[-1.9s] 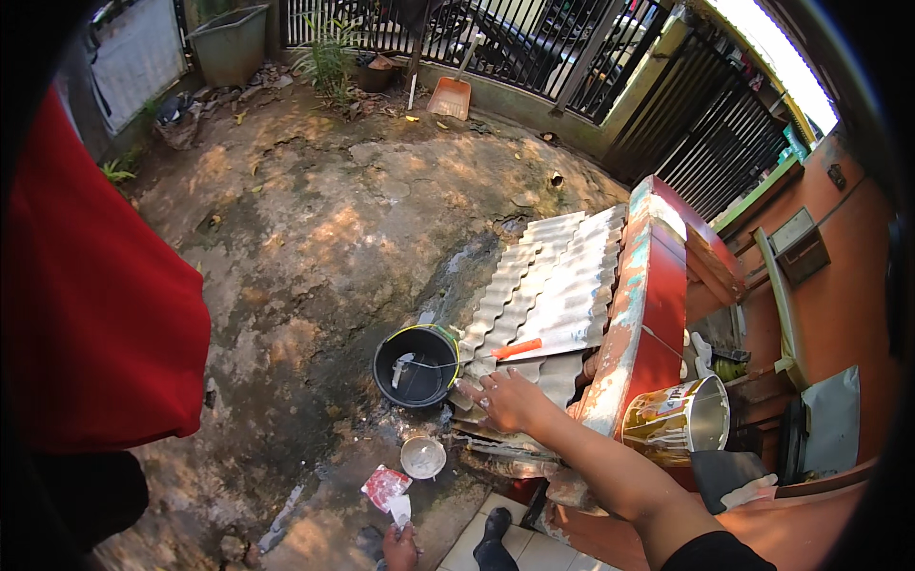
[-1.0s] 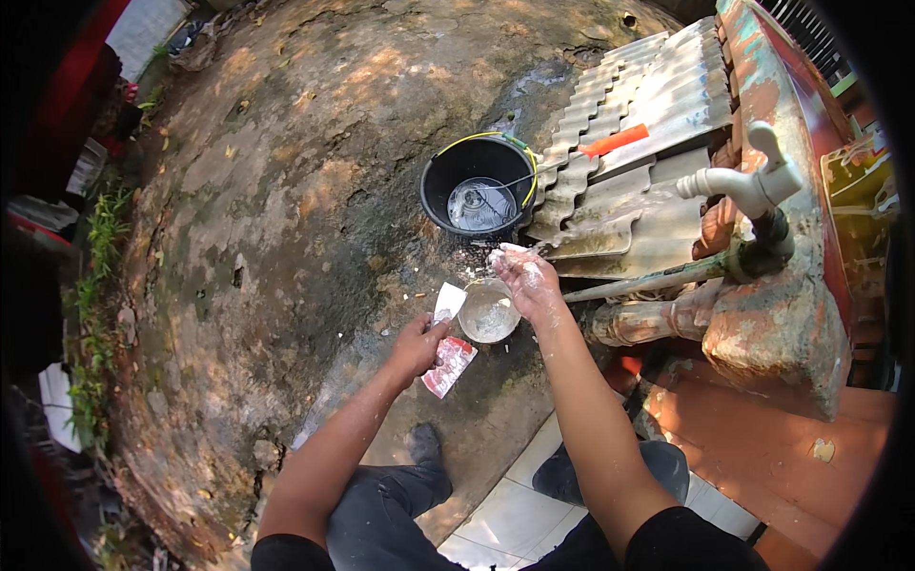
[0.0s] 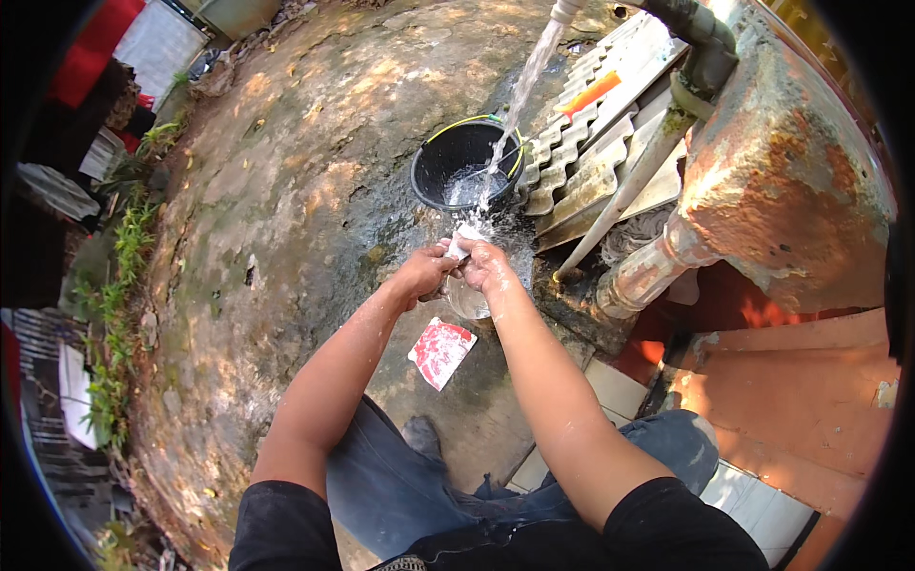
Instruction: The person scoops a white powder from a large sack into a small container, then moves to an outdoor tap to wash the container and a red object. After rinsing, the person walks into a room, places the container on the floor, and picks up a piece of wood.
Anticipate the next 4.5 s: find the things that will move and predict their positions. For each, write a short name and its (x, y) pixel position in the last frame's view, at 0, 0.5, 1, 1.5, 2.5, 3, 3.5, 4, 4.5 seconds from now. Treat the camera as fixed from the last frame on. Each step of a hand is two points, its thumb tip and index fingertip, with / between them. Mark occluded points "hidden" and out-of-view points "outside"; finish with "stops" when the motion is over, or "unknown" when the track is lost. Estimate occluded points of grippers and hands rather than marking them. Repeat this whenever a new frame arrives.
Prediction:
metal putty knife with dark handle: (455, 254) (461, 264) (460, 267) (470, 261) (458, 256) (457, 266) (470, 272) (470, 260) (483, 251)
red plastic scraper: (442, 351) (442, 351) (442, 351) (442, 351) (460, 322) (466, 250) (482, 242) (481, 231) (495, 234)
left hand: (457, 260)/(460, 265) (466, 247)/(470, 257) (460, 250)/(461, 261) (477, 253)/(477, 263) (468, 260)/(473, 256) (464, 273)/(469, 261) (478, 277)/(481, 263) (467, 272)/(469, 241) (471, 274)/(475, 237)
right hand: (456, 236)/(448, 235) (472, 229)/(467, 229) (463, 230)/(458, 230) (487, 321)/(495, 321) (485, 331)/(480, 327) (486, 268)/(478, 259) (484, 260)/(481, 258) (479, 247)/(481, 242) (483, 246)/(483, 239)

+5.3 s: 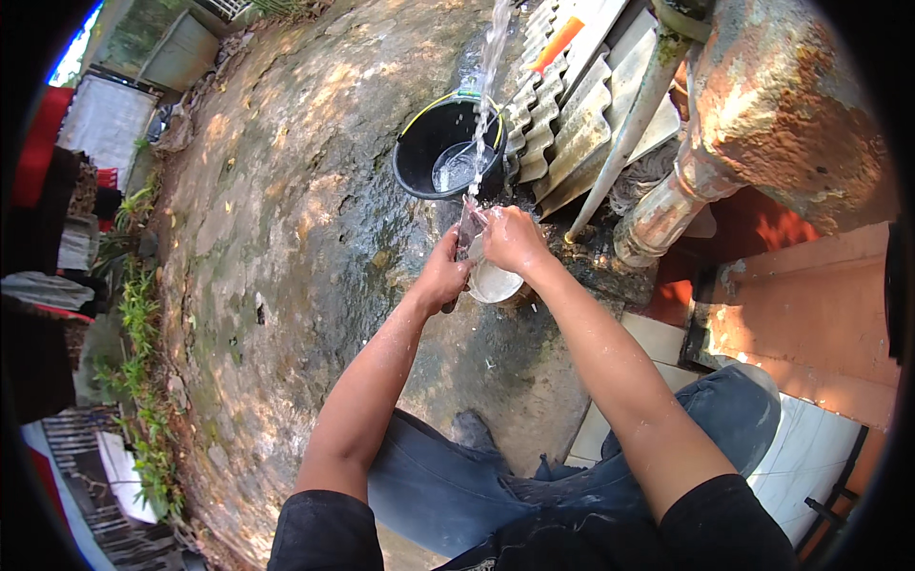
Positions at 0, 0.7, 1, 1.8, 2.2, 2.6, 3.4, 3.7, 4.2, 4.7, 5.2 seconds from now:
metal putty knife with dark handle: (465, 246) (445, 250) (442, 245) (456, 255) (459, 242) (461, 239) (461, 251) (450, 249) (452, 244) (442, 238) (444, 238)
red plastic scraper: (479, 218) (447, 226) (452, 219) (490, 238) (472, 238) (483, 227) (489, 264) (478, 263) (483, 254) (469, 238) (466, 228)
left hand: (473, 262)/(471, 231) (467, 258)/(464, 234) (453, 260)/(453, 235) (462, 255)/(452, 242) (477, 239)/(472, 234) (474, 249)/(478, 236) (469, 265)/(473, 249) (465, 258)/(469, 241) (460, 256)/(467, 236) (451, 254)/(458, 234) (448, 257)/(454, 236)
right hand: (477, 244)/(474, 228) (469, 242)/(454, 229) (465, 230)/(447, 220) (491, 223)/(490, 221) (479, 254)/(466, 234) (486, 248)/(472, 226) (474, 257)/(477, 254) (475, 252)/(480, 251) (478, 248)/(482, 246) (468, 247)/(470, 240) (467, 245)/(461, 228)

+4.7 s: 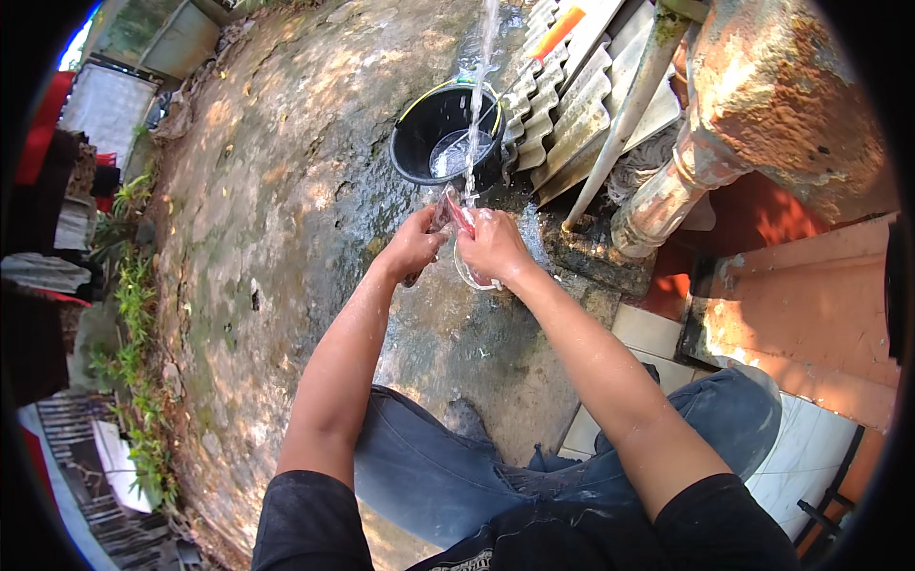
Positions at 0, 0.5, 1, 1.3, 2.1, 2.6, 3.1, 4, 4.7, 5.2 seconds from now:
metal putty knife with dark handle: (436, 224) (438, 224) (436, 219) (428, 215) (422, 208) (420, 215) (433, 222) (459, 237) (473, 232) (467, 245)
red plastic scraper: (463, 224) (460, 214) (464, 216) (462, 235) (445, 196) (432, 224) (453, 196) (538, 225) (564, 301) (536, 309)
left hand: (445, 240)/(452, 220) (442, 243)/(449, 222) (440, 237)/(445, 218) (437, 228)/(443, 210) (435, 217)/(436, 203) (437, 228)/(438, 213) (443, 234)/(447, 217) (479, 217)/(477, 211) (500, 196)/(497, 220) (479, 199)/(487, 217)
right hand: (463, 232)/(464, 225) (461, 231)/(455, 214) (453, 232)/(458, 228) (455, 235)/(459, 233) (456, 222)/(448, 200) (448, 241)/(429, 214) (456, 224)/(437, 189) (534, 203)/(540, 199) (561, 288)/(575, 276) (538, 254)/(563, 231)

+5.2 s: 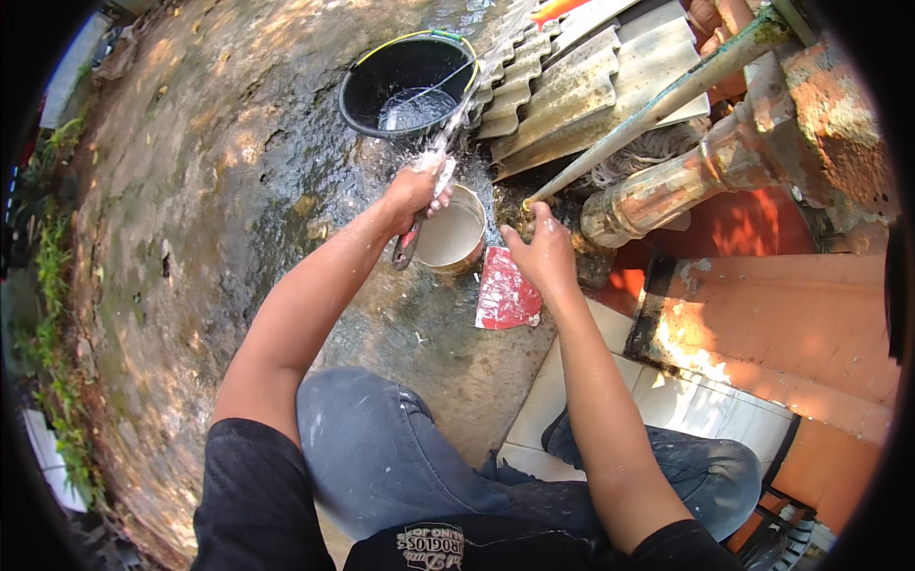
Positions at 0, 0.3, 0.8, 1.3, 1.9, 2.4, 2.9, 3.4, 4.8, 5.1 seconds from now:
metal putty knife with dark handle: (423, 211) (430, 207) (416, 215) (437, 201) (552, 281) (534, 285) (493, 198) (459, 173) (474, 214) (489, 184)
small yellow can: (448, 231) (448, 231) (448, 231) (448, 231) (448, 217) (452, 203) (448, 202) (447, 197) (445, 195) (451, 201)
left hand: (445, 160)/(451, 182) (430, 153)/(446, 167) (421, 158)/(428, 172) (423, 149)/(431, 162) (418, 201)/(412, 193) (425, 177)/(427, 163) (446, 234)/(412, 169) (466, 240)/(419, 166) (472, 238)/(419, 169) (432, 185)/(425, 196)
right hand: (505, 231)/(535, 209) (432, 156)/(426, 161) (431, 163)/(423, 164) (425, 166)/(419, 169) (554, 290)/(554, 281) (533, 294)/(533, 282) (511, 212)/(499, 193) (457, 172)/(467, 171) (494, 207)/(500, 202) (511, 180)/(504, 173)

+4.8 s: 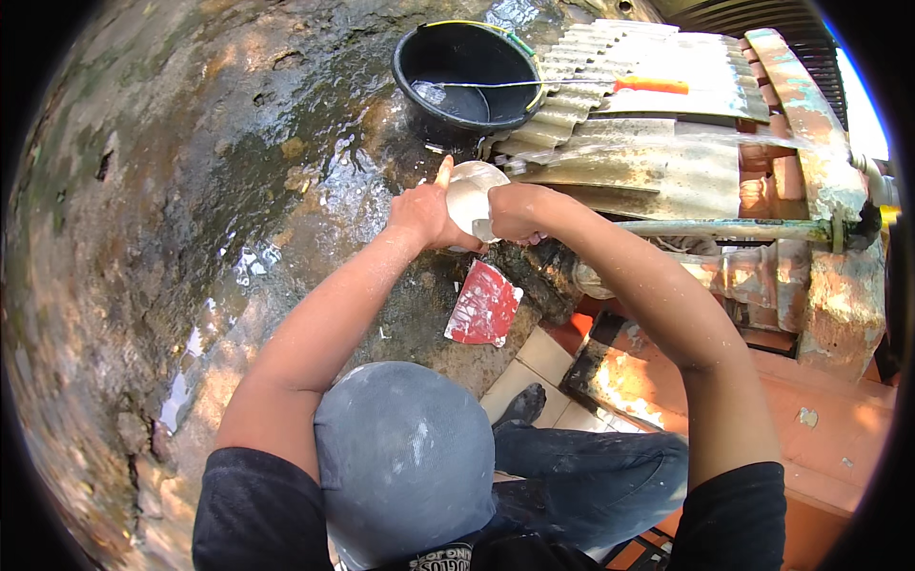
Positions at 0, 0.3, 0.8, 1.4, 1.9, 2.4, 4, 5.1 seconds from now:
metal putty knife with dark handle: (489, 228) (516, 206) (473, 199) (482, 228) (491, 235) (491, 239) (466, 212) (521, 232)
small yellow can: (476, 201) (471, 207) (433, 191) (449, 198) (452, 195) (462, 192) (446, 182) (401, 157)
left hand: (481, 251)/(443, 160) (450, 181)/(431, 188) (412, 222)/(381, 190) (438, 234)/(393, 208) (449, 232)/(398, 210) (457, 227)/(406, 204) (435, 214)/(406, 189) (344, 125)/(357, 133)
right hand: (516, 229)/(516, 225) (542, 212)/(531, 200) (493, 206)/(482, 179) (496, 248)/(487, 223) (514, 252)/(509, 225) (511, 244)/(509, 223) (486, 222)/(484, 213) (532, 248)/(535, 233)

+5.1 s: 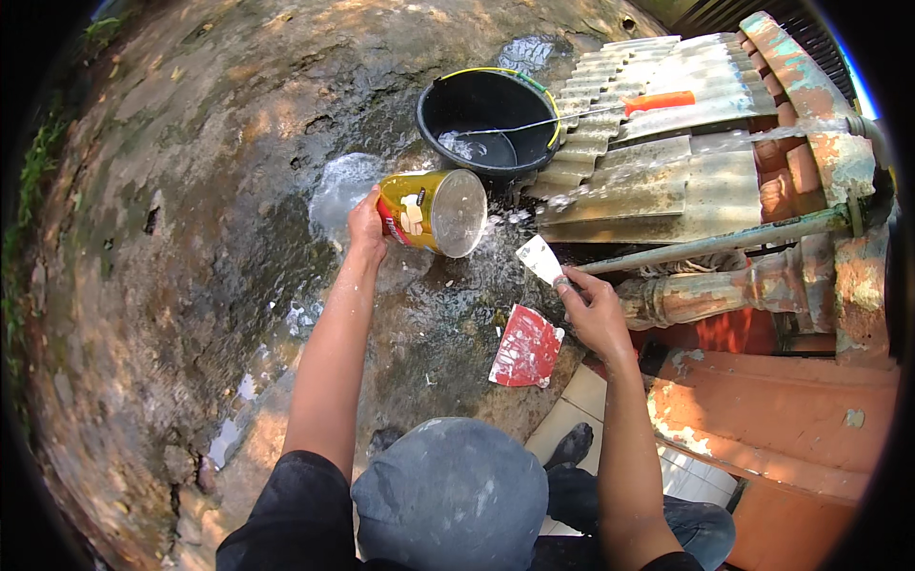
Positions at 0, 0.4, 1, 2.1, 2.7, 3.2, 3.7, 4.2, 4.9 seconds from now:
metal putty knife with dark handle: (552, 274) (556, 316) (531, 275) (500, 232) (494, 233) (492, 238) (548, 213) (565, 252) (558, 255)
small yellow can: (432, 211) (467, 237) (482, 250) (502, 234) (498, 233) (487, 232) (502, 243) (512, 247) (491, 236)
left hand: (376, 184)/(390, 191) (486, 272)/(470, 266) (478, 302)/(478, 298) (488, 283)/(490, 279) (495, 283)/(494, 279) (493, 284)/(489, 278) (508, 289)/(506, 285) (523, 290)/(527, 290) (494, 282)/(488, 276)
right hand: (564, 288)/(566, 274) (556, 327)/(564, 311) (553, 293)/(538, 269) (508, 239)/(506, 235) (501, 236)/(504, 234) (513, 252)/(509, 246) (564, 246)/(558, 238) (585, 255)/(585, 247) (570, 265)/(566, 247)

